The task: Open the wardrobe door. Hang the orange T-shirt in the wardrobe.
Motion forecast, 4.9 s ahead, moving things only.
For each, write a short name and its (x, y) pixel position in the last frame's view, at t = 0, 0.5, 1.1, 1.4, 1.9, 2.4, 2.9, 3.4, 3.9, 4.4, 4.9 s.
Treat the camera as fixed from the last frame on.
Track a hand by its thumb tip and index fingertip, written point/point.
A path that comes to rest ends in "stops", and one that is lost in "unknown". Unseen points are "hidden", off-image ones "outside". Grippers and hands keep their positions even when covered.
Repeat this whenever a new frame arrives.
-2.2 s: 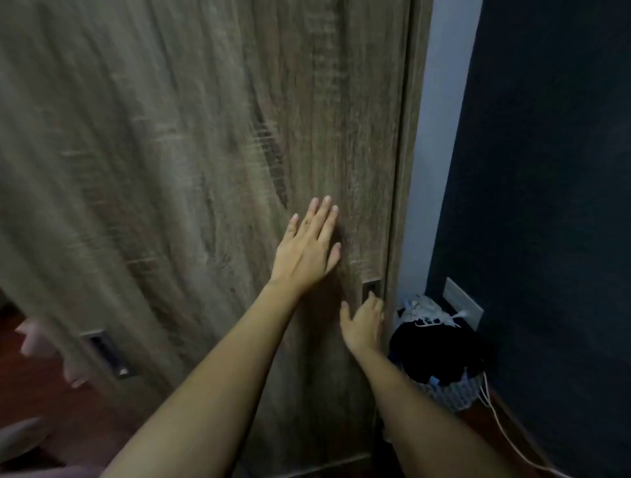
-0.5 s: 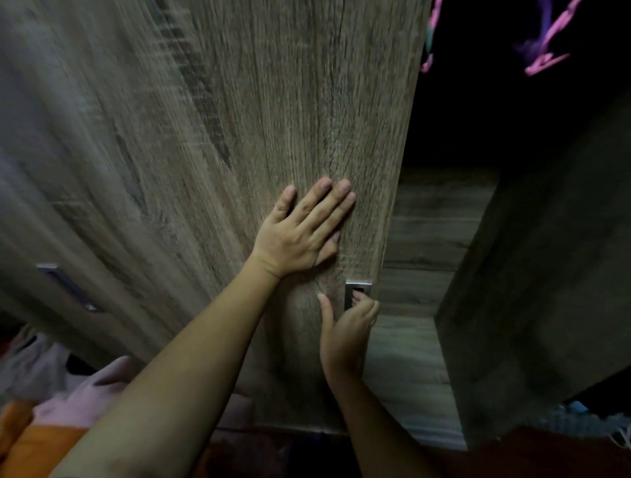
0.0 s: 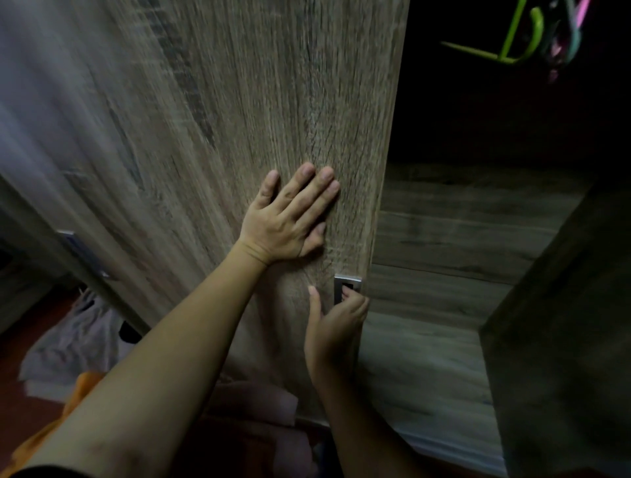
wooden sliding wardrobe door: (197, 133) (176, 128) (74, 28) stops
orange T-shirt: (59, 419) (59, 419) (59, 419) outside outside hidden hidden hidden hidden hidden hidden
left hand: (325, 219)/(336, 176) (302, 210)/(313, 167) (122, 449)/(86, 398) outside outside (89, 463)/(70, 342) (296, 275)/(238, 262) outside/(606, 66) (510, 201)/(568, 167) outside outside/(602, 51)
right hand: (315, 284)/(338, 290) (299, 292)/(321, 286) (253, 342)/(250, 328) (58, 402)/(114, 375) (34, 366)/(33, 357) unknown

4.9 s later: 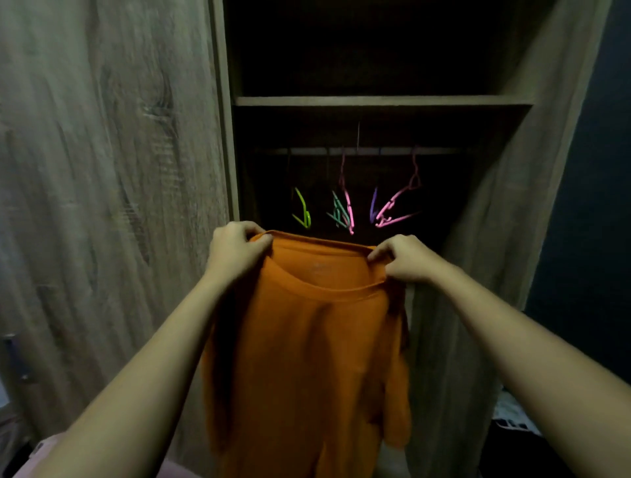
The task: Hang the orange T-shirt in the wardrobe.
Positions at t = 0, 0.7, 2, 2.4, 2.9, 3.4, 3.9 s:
orange T-shirt: (311, 370) (387, 292) (357, 364) (335, 356) (307, 365) (356, 352) (349, 365)
lime-yellow plastic hanger: (303, 209) (301, 208) (260, 264) (276, 297) (289, 270) (337, 240) (348, 262)
left hand: (267, 230)/(267, 236) (304, 180)/(286, 179) (215, 283)/(216, 270) (225, 316)/(233, 300) (238, 289)/(230, 269) (256, 328)/(257, 329) (299, 278)/(288, 282)
right hand: (387, 263)/(367, 257) (381, 234)/(364, 226) (367, 277)/(354, 256) (326, 280)/(299, 259) (308, 233)/(319, 234) (365, 221)/(371, 221) (378, 244)/(377, 257)

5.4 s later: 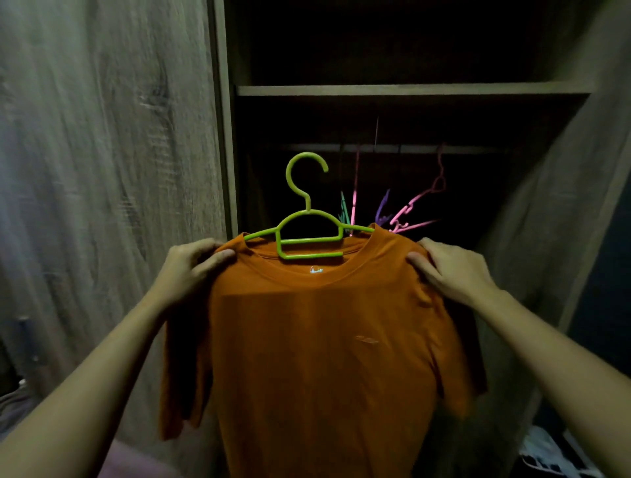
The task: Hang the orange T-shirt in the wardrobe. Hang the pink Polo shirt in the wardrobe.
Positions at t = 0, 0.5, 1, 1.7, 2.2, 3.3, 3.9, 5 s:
orange T-shirt: (320, 375) (334, 358) (339, 368) (283, 353) (326, 317) (306, 278) (281, 301) (281, 301)
lime-yellow plastic hanger: (310, 235) (349, 221) (342, 224) (308, 206) (304, 192) (291, 181) (281, 178) hidden
pink polo shirt: (128, 463) (128, 463) (128, 463) (128, 463) (128, 463) (128, 463) (128, 463) outside
left hand: (234, 254)/(240, 252) (238, 269)/(231, 279) (249, 255)/(251, 246) (287, 235)/(273, 244) (263, 204)/(241, 183) (240, 204)/(212, 175) (218, 226)/(202, 197) outside
right hand: (408, 254)/(410, 250) (423, 227)/(414, 232) (411, 227)/(402, 233) (289, 212)/(292, 230) (308, 203)/(300, 210) (296, 182)/(297, 191) (258, 212)/(254, 206) (20, 432)/(58, 413)

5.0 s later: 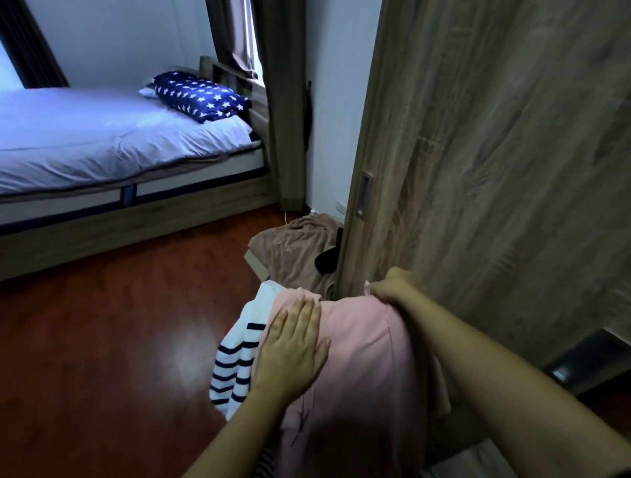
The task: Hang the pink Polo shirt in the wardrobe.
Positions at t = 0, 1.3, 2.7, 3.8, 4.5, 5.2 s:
pink polo shirt: (350, 379) outside outside outside outside outside
left hand: (323, 337)/(311, 307) outside outside outside outside outside
right hand: (369, 280)/(389, 279) outside unknown

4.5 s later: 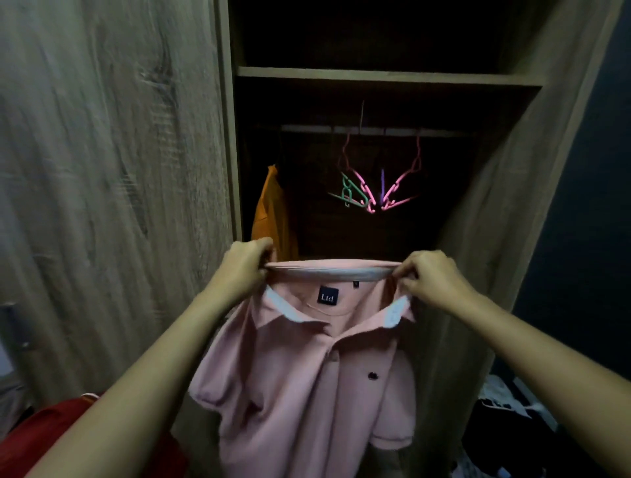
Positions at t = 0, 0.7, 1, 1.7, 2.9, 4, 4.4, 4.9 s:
pink polo shirt: (315, 379) (335, 365) (338, 365) (382, 304) (382, 312) (361, 329) (389, 326) (392, 336)
mint-green plastic hanger: (350, 192) (350, 192) (350, 192) (350, 192) (305, 208) (317, 250) (342, 222) (383, 252)
left hand: (259, 268)/(270, 260) (265, 267)/(267, 257) (284, 267)/(281, 255) (321, 211)/(320, 212) (309, 215)/(307, 210) (300, 243)/(294, 253) (324, 322)/(323, 306) (279, 276)/(291, 272)
right hand: (406, 276)/(392, 268) (397, 278)/(391, 271) (412, 292)/(405, 279) (423, 209)/(410, 211) (403, 233)/(393, 228) (350, 222)/(347, 209) (375, 198)/(379, 197) (420, 238)/(420, 239)

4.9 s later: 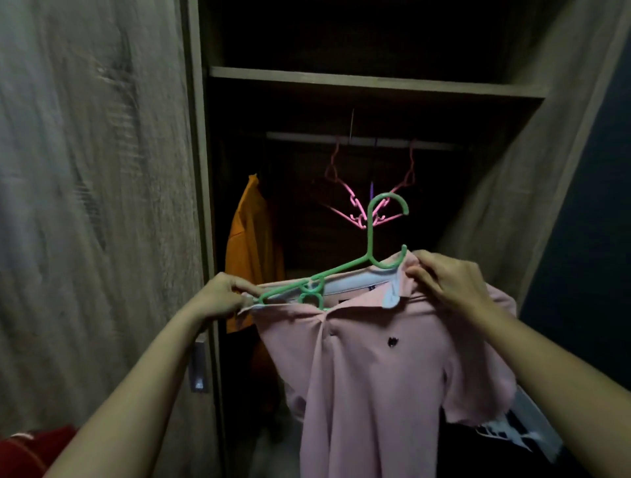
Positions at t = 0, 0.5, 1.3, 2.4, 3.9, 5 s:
pink polo shirt: (375, 379) (337, 358) (329, 357) (361, 354) (298, 254) (279, 305)
mint-green plastic hanger: (370, 276) (365, 246) (333, 228) (379, 215) (292, 159) hidden
left hand: (250, 301)/(264, 297) (325, 254)/(314, 226) (261, 227)/(240, 238) (211, 293)/(229, 274) (312, 204)/(300, 175) (30, 421)/(22, 390)
right hand: (409, 265)/(410, 264) (399, 241)/(396, 233) (443, 260)/(435, 251) (431, 223)/(432, 223) (290, 169)/(284, 173) (114, 338)/(103, 335)

